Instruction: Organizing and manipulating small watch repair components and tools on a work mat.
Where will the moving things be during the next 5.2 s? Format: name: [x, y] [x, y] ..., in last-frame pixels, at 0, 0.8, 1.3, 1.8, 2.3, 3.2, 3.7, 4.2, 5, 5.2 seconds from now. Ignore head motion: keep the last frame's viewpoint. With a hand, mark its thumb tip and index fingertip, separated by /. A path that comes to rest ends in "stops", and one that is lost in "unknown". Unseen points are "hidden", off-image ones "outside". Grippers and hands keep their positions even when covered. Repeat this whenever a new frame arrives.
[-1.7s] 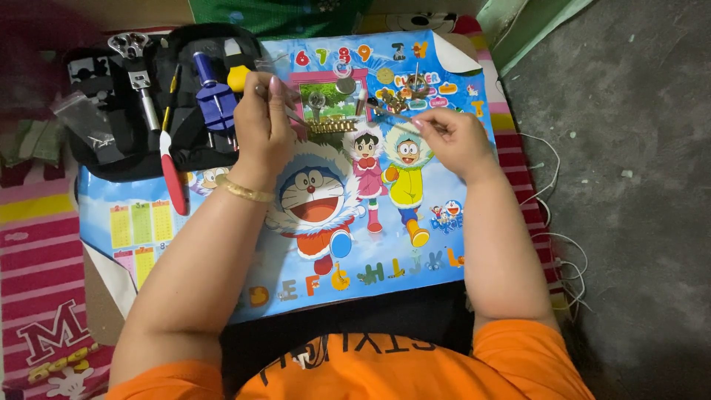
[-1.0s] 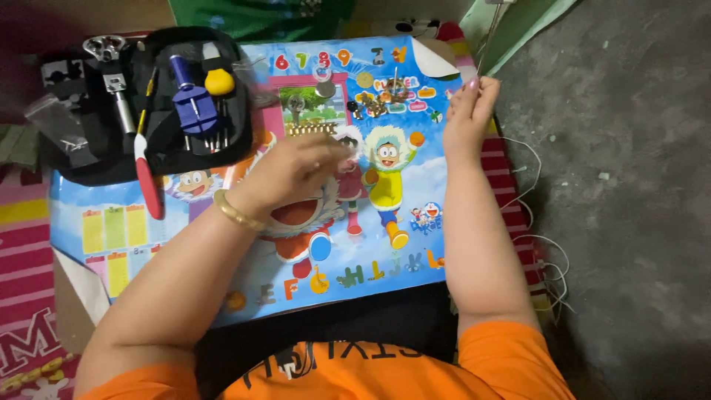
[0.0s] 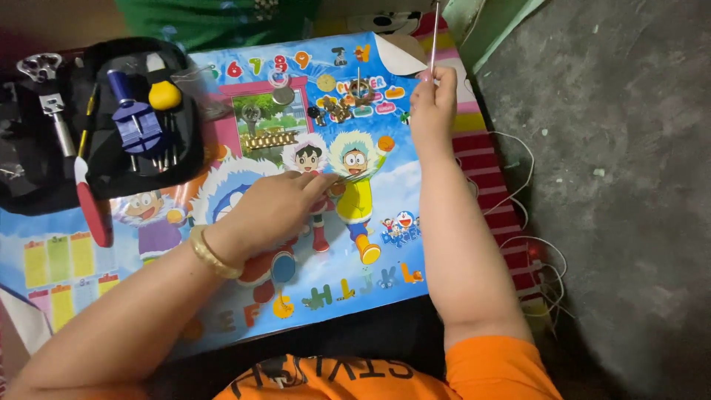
small metal watchmaker's hammer: [433, 47] [420, 42] [414, 43] [412, 44] [418, 43] [405, 46] [403, 47] stops
metal tweezers: [342, 180] hidden hidden hidden [288, 139] hidden hidden hidden hidden hidden
left hand: [299, 212]/[333, 176] [305, 113]/[315, 112] [304, 121]/[312, 120] [295, 119]/[310, 112] [274, 155]/[281, 148] [280, 126]/[288, 123] [300, 127]/[308, 129] [310, 126]/[319, 114] [297, 126]/[296, 126] [292, 123]/[298, 119]
right hand: [426, 76]/[421, 82] [419, 78]/[414, 83] [417, 77]/[411, 83] [416, 77]/[411, 83] [419, 77]/[411, 83] [410, 78]/[404, 88] stops

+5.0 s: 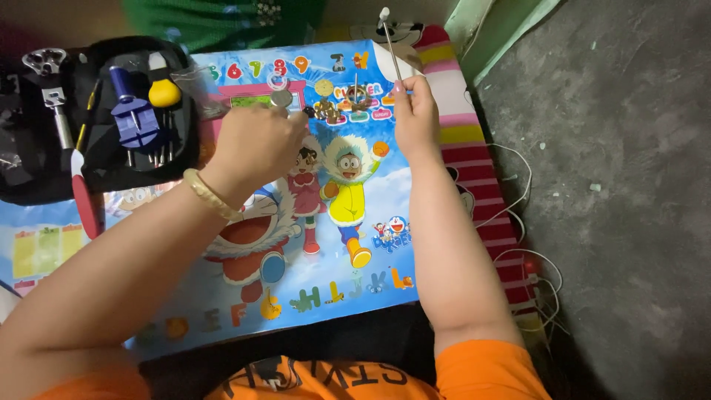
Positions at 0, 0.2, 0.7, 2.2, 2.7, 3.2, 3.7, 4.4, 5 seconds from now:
small metal watchmaker's hammer: [393, 56] [395, 56] [396, 58] [391, 57] [396, 68] [412, 61] [549, 104] [376, 215] [388, 243]
metal tweezers: hidden hidden hidden [281, 173] [277, 173] [266, 174] stops
left hand: [292, 129]/[291, 129] [288, 126]/[294, 123] [270, 128]/[268, 128] [264, 179]/[278, 166] [253, 185]/[266, 171] [245, 184]/[256, 176] [246, 184]/[257, 172] [234, 189]/[249, 178] [233, 188]/[248, 180]
right hand: [401, 85]/[396, 95] [401, 86]/[396, 94] [402, 88]/[397, 93] [403, 85]/[395, 93] [405, 95]/[398, 99] [416, 92]/[407, 105] [519, 151]/[503, 152] [407, 233]/[403, 241] [409, 284]/[415, 292]

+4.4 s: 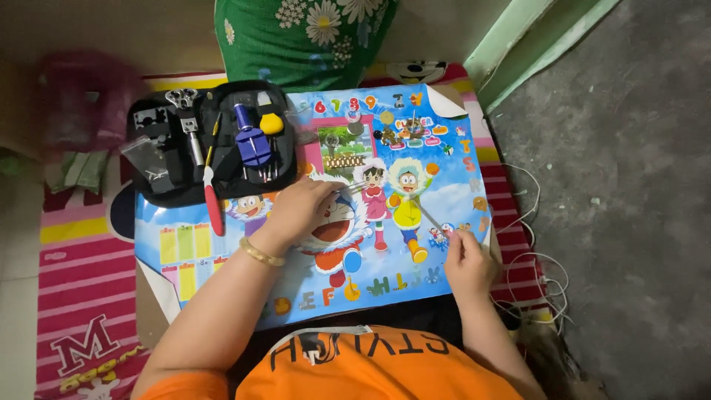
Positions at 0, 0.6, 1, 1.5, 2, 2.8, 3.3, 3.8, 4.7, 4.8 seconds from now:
small metal watchmaker's hammer: [432, 219] [441, 241] [422, 254] [434, 231] [430, 209] [426, 195] stops
metal tweezers: [351, 187] [352, 187] [349, 193] [351, 191] [354, 187] [365, 183] [358, 182] [368, 180] [363, 164] [364, 164]
left hand: [332, 198]/[341, 189] [331, 197]/[340, 190] [334, 199]/[336, 194] [335, 199]/[338, 191] [343, 191]/[345, 186] [360, 191]/[361, 184] [351, 191]/[348, 184] [361, 188]/[361, 183] [353, 173]/[356, 169] [352, 171]/[356, 168]
right hand: [458, 233]/[454, 239] [460, 272]/[464, 279] [445, 283]/[443, 301] [447, 262]/[439, 275] [451, 237]/[455, 244] [440, 220]/[445, 231] [440, 219]/[444, 233] [439, 218]/[444, 211] [443, 218]/[444, 199] [443, 218]/[442, 200]

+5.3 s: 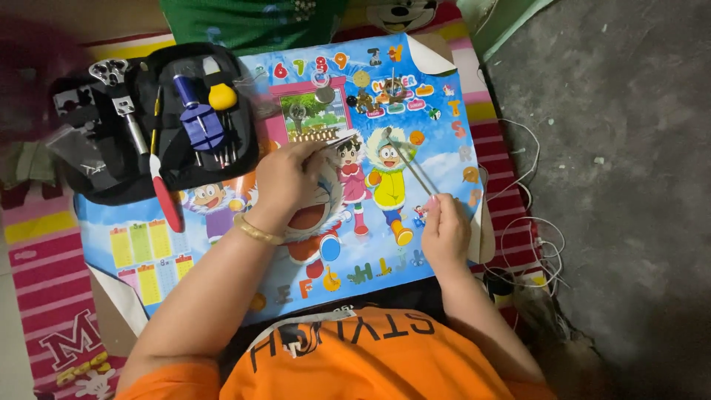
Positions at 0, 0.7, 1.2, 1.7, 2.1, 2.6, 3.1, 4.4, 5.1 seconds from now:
small metal watchmaker's hammer: [413, 170] [385, 172] [387, 172] [395, 186] [411, 166] [384, 170] [380, 172] [415, 169] [407, 166]
right hand: [437, 199]/[429, 211] [404, 198]/[406, 215] [399, 205]/[403, 209] [403, 206]/[387, 206] [419, 197]/[408, 197] [399, 193]/[398, 195] [397, 195]/[397, 198] [419, 200]/[413, 202] [414, 191]/[408, 177]

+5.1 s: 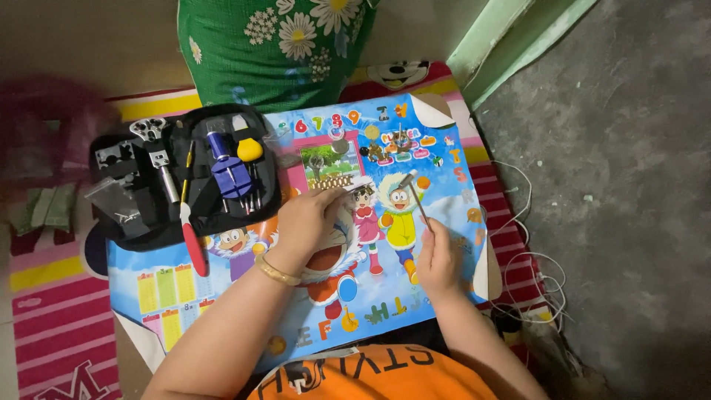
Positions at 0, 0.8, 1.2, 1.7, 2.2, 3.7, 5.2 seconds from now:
small metal watchmaker's hammer: [420, 208] [416, 214] [404, 208] [413, 214] [437, 204] [408, 221] [399, 214]
right hand: [428, 230]/[421, 218] [426, 237]/[426, 225] [421, 231]/[413, 236] [424, 230]/[418, 241] [441, 229]/[435, 233] [419, 237]/[414, 245] [409, 230]/[411, 234]

